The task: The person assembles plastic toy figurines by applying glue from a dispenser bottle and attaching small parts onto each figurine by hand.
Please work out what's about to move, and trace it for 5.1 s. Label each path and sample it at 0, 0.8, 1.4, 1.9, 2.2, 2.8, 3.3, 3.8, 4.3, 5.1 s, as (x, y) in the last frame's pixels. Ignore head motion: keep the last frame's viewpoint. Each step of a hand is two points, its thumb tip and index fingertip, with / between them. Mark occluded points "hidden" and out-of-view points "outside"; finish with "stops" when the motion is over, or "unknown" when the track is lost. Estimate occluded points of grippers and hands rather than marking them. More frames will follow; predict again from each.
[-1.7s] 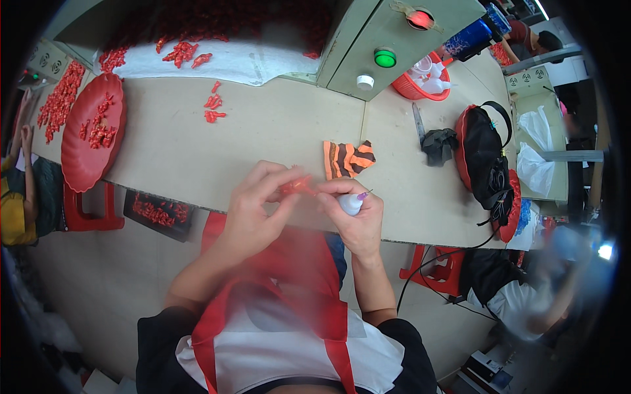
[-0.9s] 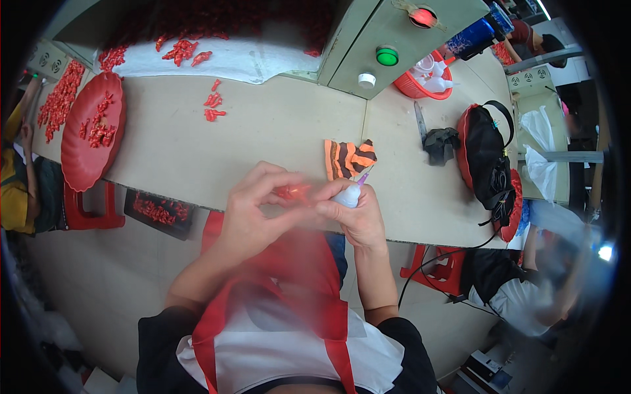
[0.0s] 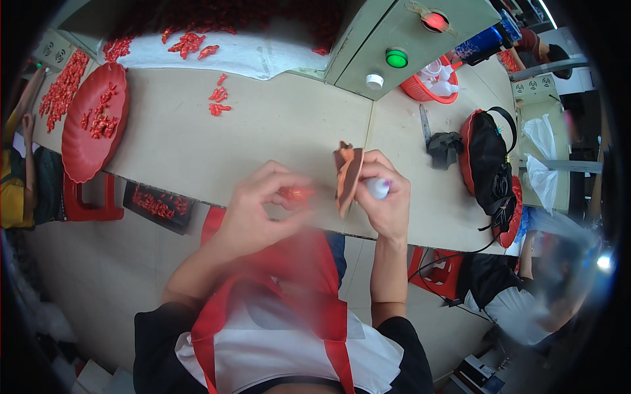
white glue bottle with purple needle tip: (377, 187) (353, 207) (392, 177) (398, 164) (398, 173) (410, 165) (417, 181) (378, 195) (358, 181) (351, 243)
orange and brown striped cloth: (347, 177) hidden hidden (392, 150) (388, 157) (380, 148) stops
red plastic toy figurine: (298, 194) (301, 192) (302, 191) (307, 185) (278, 166) (122, 109) hidden hidden hidden hidden
left hand: (308, 212)/(313, 183) (314, 210)/(324, 201) (298, 201)/(310, 191) (314, 198)/(320, 182) (286, 177)/(286, 160) (134, 110)/(122, 103) (123, 84)/(120, 84) (218, 2)/outside (259, 149)/(279, 133) (264, 168)/(279, 143)
right hand: (348, 189)/(348, 177) (325, 217)/(323, 202) (375, 173)/(379, 164) (388, 157)/(396, 147) (388, 161)/(395, 153) (399, 154)/(402, 148) (400, 168)/(405, 159) (358, 195)/(372, 169) (345, 189)/(359, 154) (332, 242)/(355, 214)

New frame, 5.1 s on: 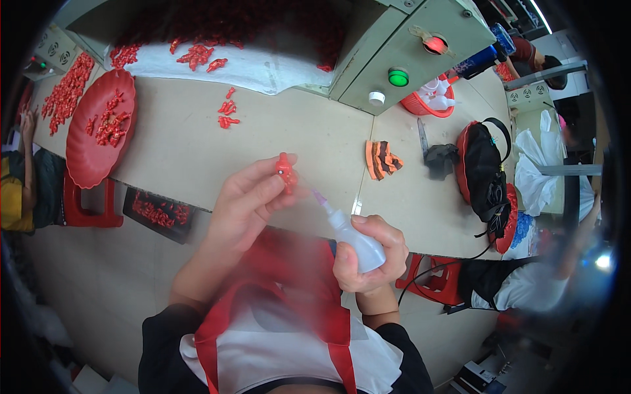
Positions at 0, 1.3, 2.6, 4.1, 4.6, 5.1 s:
white glue bottle with purple needle tip: (357, 243) (351, 243) (341, 210) (310, 52) (309, 46) (312, 52)
red plastic toy figurine: (286, 173) (295, 184) (270, 166) (231, 166) (220, 163) (240, 157)
left hand: (276, 178)/(288, 155) (283, 184)/(295, 165) (259, 169)/(270, 153) (221, 168)/(228, 150) (212, 167)/(219, 150) (228, 161)/(235, 143)
right hand: (340, 243)/(361, 218) (332, 238)/(341, 217) (325, 214)/(334, 190) (295, 66)/(302, 53) (302, 49)/(306, 40) (289, 58)/(292, 53)

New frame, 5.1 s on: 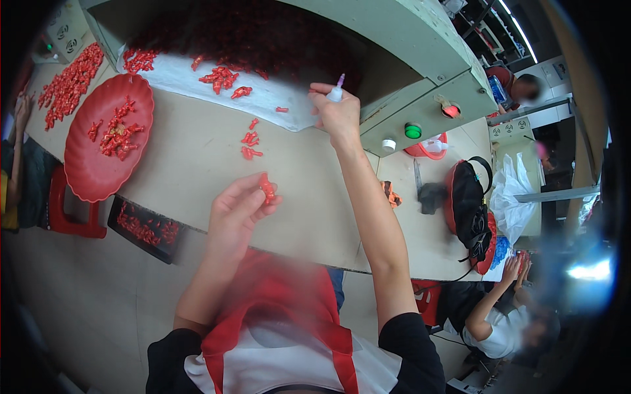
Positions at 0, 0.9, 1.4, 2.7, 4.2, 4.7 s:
white glue bottle with purple needle tip: (334, 95) (363, 224) (360, 236) (366, 235) (357, 213) (368, 263)
red plastic toy figurine: (267, 190) (302, 207) (313, 210) (314, 230) (305, 216) (301, 201)
small red figurine limb: hidden hidden (327, 213) (329, 229) (317, 212) hidden
left hand: (256, 192)/(261, 175) (295, 210)/(301, 194) (306, 218)/(308, 199) (306, 230)/(309, 220) (293, 215)/(315, 207) (301, 212)/(300, 193)
right hand: (314, 98)/(314, 92) (330, 219)/(328, 209) (332, 226)/(334, 218) (334, 234)/(339, 227) (335, 221)/(346, 203) (350, 262)/(367, 240)

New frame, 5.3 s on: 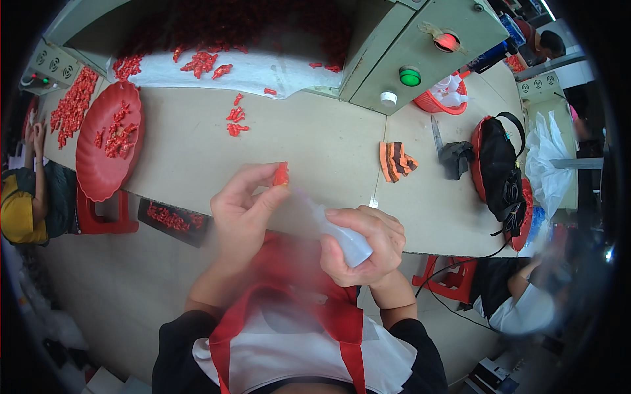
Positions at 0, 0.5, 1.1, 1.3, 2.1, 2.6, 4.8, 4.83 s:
white glue bottle with purple needle tip: (345, 240) (346, 241) (347, 242) (317, 205) (246, 119) (322, 140) (346, 208) (345, 209)
red plastic toy figurine: (281, 175) (283, 176) (284, 176) (267, 175) (209, 173) (246, 172) (294, 203) (294, 204)
small red figurine limb: (244, 128) (244, 128) (244, 128) (244, 128) (266, 146) (282, 158) (307, 202) (307, 203)

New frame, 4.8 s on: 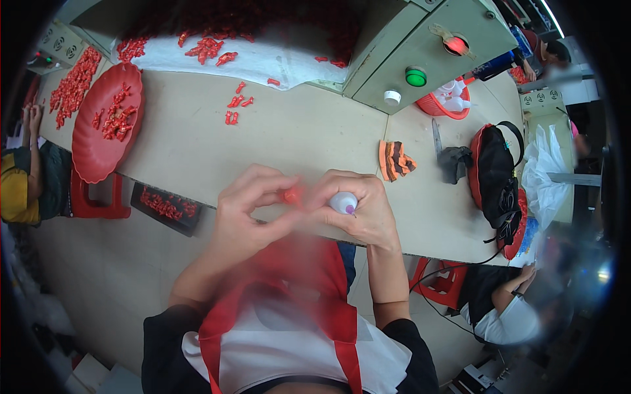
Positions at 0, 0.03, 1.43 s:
white glue bottle with purple needle tip: (343, 203) (342, 204) (391, 169)
left hand: (296, 212)/(296, 179) (296, 213)/(296, 179) (264, 173)/(296, 180)
right hand: (305, 219)/(316, 207) (305, 220)/(316, 207) (385, 165)/(392, 160)

